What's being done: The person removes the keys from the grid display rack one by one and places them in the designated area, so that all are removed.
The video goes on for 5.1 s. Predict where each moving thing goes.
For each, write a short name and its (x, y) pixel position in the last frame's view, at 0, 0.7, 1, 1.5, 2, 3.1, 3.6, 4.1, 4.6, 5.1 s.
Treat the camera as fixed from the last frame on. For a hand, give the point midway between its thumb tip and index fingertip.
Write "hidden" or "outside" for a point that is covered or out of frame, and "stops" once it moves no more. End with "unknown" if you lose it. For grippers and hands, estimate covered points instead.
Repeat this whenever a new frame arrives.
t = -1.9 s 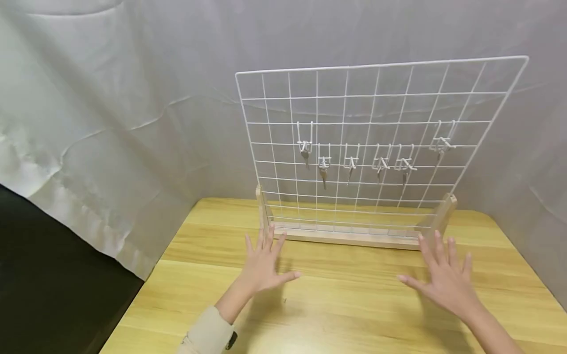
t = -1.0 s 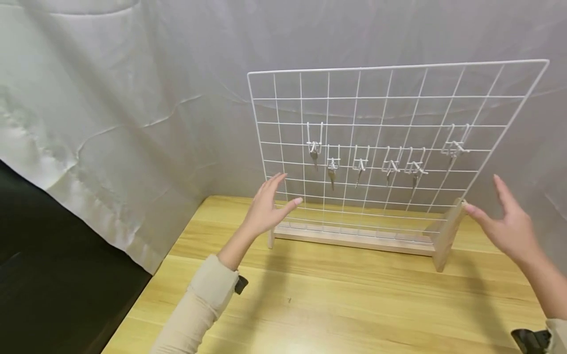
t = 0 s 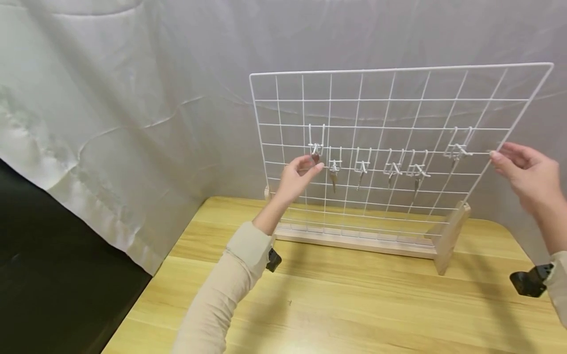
silver key with small ring: (316, 158) (315, 158) (315, 158) (313, 159) (316, 159) (314, 166) (313, 167) (309, 167) (307, 190) (307, 221)
left hand: (318, 161) (316, 158) (317, 158) (314, 159) (318, 158) (318, 162) (317, 165) (313, 165) (311, 188) (311, 217)

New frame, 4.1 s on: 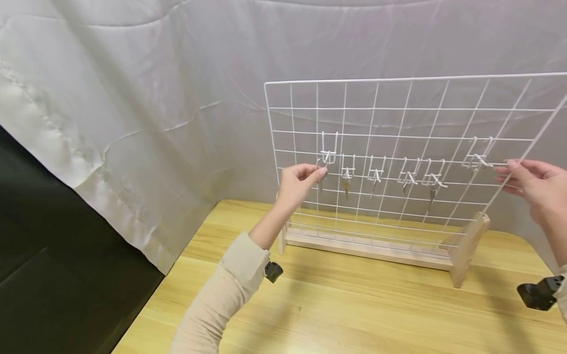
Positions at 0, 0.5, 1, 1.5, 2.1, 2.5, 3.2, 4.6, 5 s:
silver key with small ring: (322, 174) (320, 197) (319, 228) (319, 249) (313, 275) (314, 283) stops
left hand: (326, 172) (324, 195) (323, 224) (322, 245) (318, 269) (318, 279) (315, 280) (311, 283) (309, 281)

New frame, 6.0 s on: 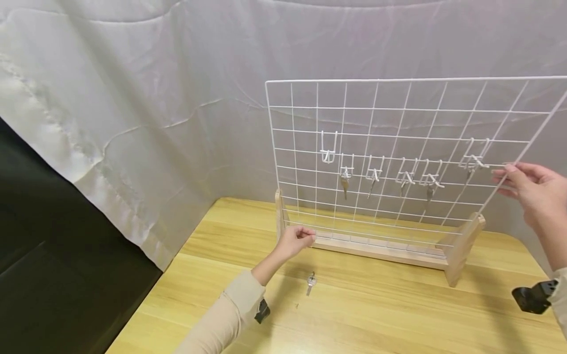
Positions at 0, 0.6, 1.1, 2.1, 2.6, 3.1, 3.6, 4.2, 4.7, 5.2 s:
round-headed key with large ring: (345, 185) (345, 185) (345, 185) (344, 185) (345, 186) (346, 188) (347, 192) (346, 194) (346, 211) (343, 244)
left hand: (316, 238) (325, 212) (337, 193) (347, 182) (349, 184) (347, 185) (350, 188) (349, 190) (347, 208) (344, 239)

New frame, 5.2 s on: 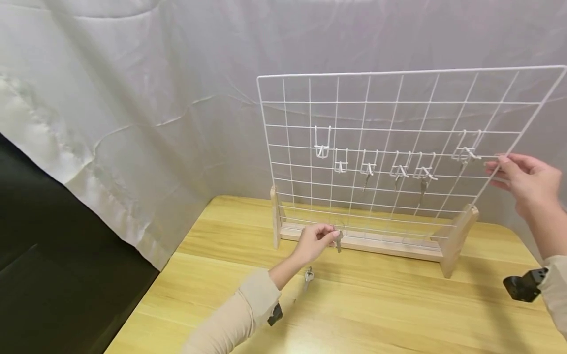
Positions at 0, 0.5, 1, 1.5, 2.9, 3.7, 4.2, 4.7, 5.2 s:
round-headed key with large ring: (338, 239) (337, 255) (338, 274) (335, 285) stops
left hand: (339, 234) (338, 251) (340, 270) (337, 278) (331, 282) (331, 253) (342, 216) (353, 192) (364, 181)

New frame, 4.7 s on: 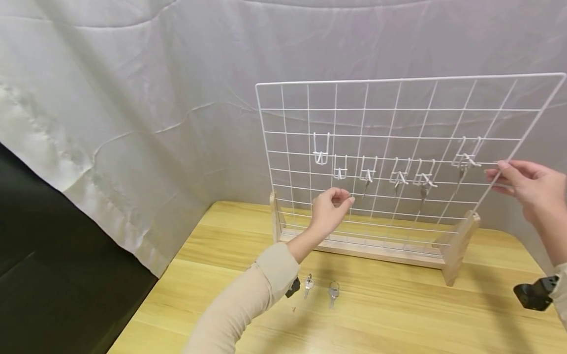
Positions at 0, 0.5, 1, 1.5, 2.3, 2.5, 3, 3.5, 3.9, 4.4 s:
square-headed silver key with ring: (366, 187) (366, 187) (366, 186) (368, 186) (369, 188) (370, 190) (371, 194) (372, 200) (370, 213) (364, 225)
left hand: (353, 198) (364, 187) (367, 183) (371, 181) (370, 185) (369, 188) (370, 189) (373, 195) (369, 210) (364, 222)

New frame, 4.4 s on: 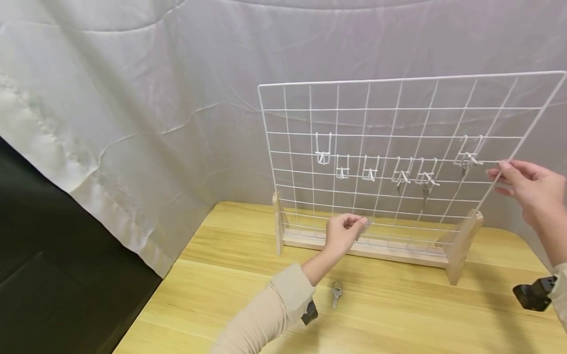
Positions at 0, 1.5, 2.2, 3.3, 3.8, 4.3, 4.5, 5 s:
square-headed silver key with ring: (367, 224) (364, 280) (364, 298) (360, 301) stops
left hand: (367, 221) (366, 274) (365, 292) (359, 296) (359, 300) (356, 298) (353, 289) (361, 270)

